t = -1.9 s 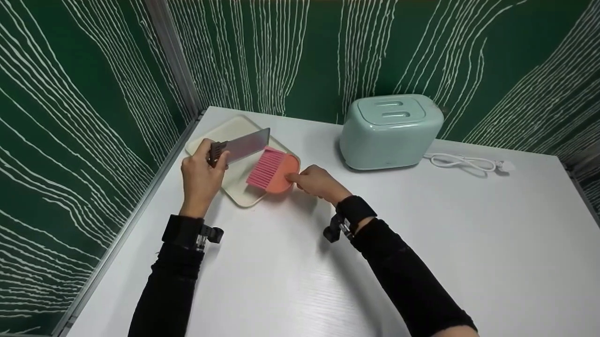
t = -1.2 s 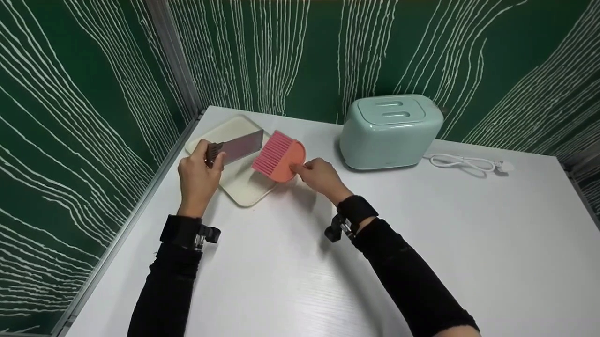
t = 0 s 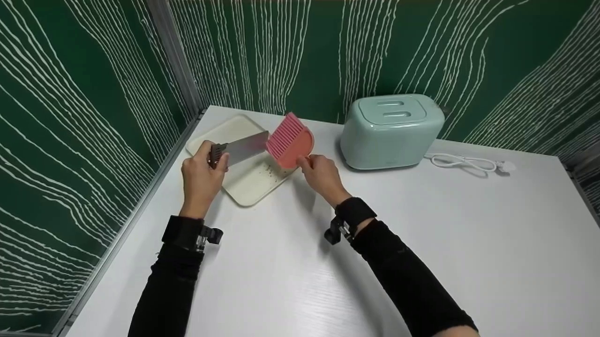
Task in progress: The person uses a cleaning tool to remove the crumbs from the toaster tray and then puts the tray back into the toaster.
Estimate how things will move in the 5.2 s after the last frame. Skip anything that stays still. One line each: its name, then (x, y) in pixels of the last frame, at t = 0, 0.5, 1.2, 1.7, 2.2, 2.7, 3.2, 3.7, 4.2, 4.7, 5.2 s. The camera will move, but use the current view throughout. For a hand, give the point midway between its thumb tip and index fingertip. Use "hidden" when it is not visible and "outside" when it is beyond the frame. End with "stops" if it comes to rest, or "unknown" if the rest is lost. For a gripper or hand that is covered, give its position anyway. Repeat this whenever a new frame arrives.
orange brush with pink bristles: (293, 146) (292, 151) (281, 164) (257, 184) (264, 180) (272, 175) (277, 173) (280, 172) (280, 174) (271, 176) (275, 174)
right hand: (312, 163) (315, 168) (313, 176) (294, 189) (298, 187) (305, 184) stops

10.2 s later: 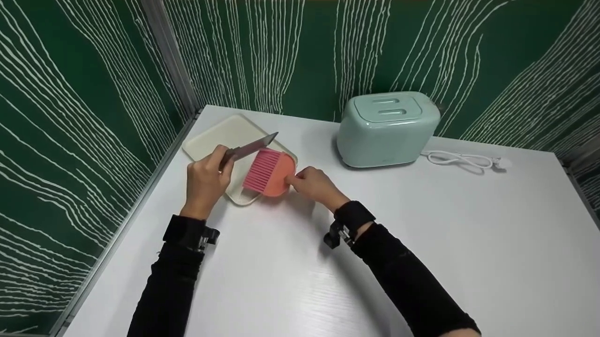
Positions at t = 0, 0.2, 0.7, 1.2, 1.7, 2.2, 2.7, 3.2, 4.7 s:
orange brush with pink bristles: (275, 174) (277, 173) (284, 171) (290, 169) (302, 169) (317, 171) (327, 185) (326, 190) (317, 200)
left hand: (243, 153) (244, 153) (246, 153) (248, 152) (247, 152) (246, 150) (246, 148) (249, 144) (248, 142)
right hand: (306, 183) (309, 183) (312, 182) (318, 182) (333, 180) (347, 183) (357, 194) (354, 198) (344, 209)

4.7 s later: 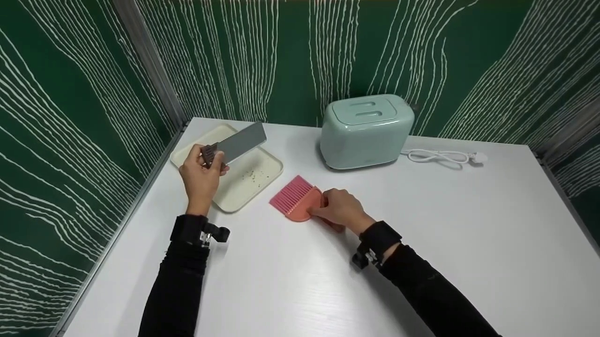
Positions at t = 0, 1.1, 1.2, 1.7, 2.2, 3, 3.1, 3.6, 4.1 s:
metal toaster crumb tray: (235, 145) (237, 143) (238, 143) (241, 144) (245, 147) (260, 154) (263, 155) (280, 159) (290, 163)
left hand: (232, 150) (233, 151) (234, 151) (236, 151) (241, 152) (257, 158) (260, 159) (276, 163) (287, 166)
right hand: (328, 210) (335, 194) (336, 191) (341, 168) (348, 149) (351, 129) (351, 127) (350, 123) (352, 121)

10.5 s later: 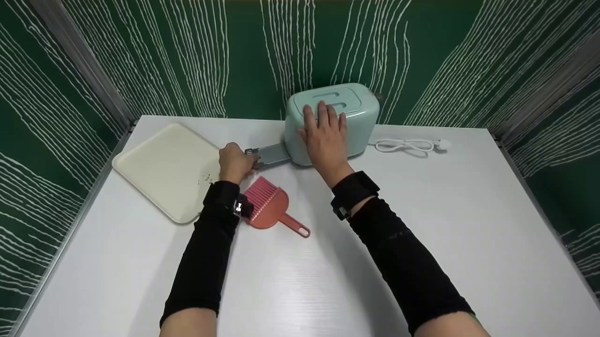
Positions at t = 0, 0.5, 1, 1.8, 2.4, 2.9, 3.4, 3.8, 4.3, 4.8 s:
metal toaster crumb tray: (273, 154) (276, 154) (278, 153) (282, 152) (283, 151) (284, 150) (283, 150) (283, 149) (287, 153) (288, 154)
left hand: (264, 154) (270, 154) (274, 154) (285, 153) (290, 152) (294, 150) (294, 150) (295, 150) (299, 152) (300, 159)

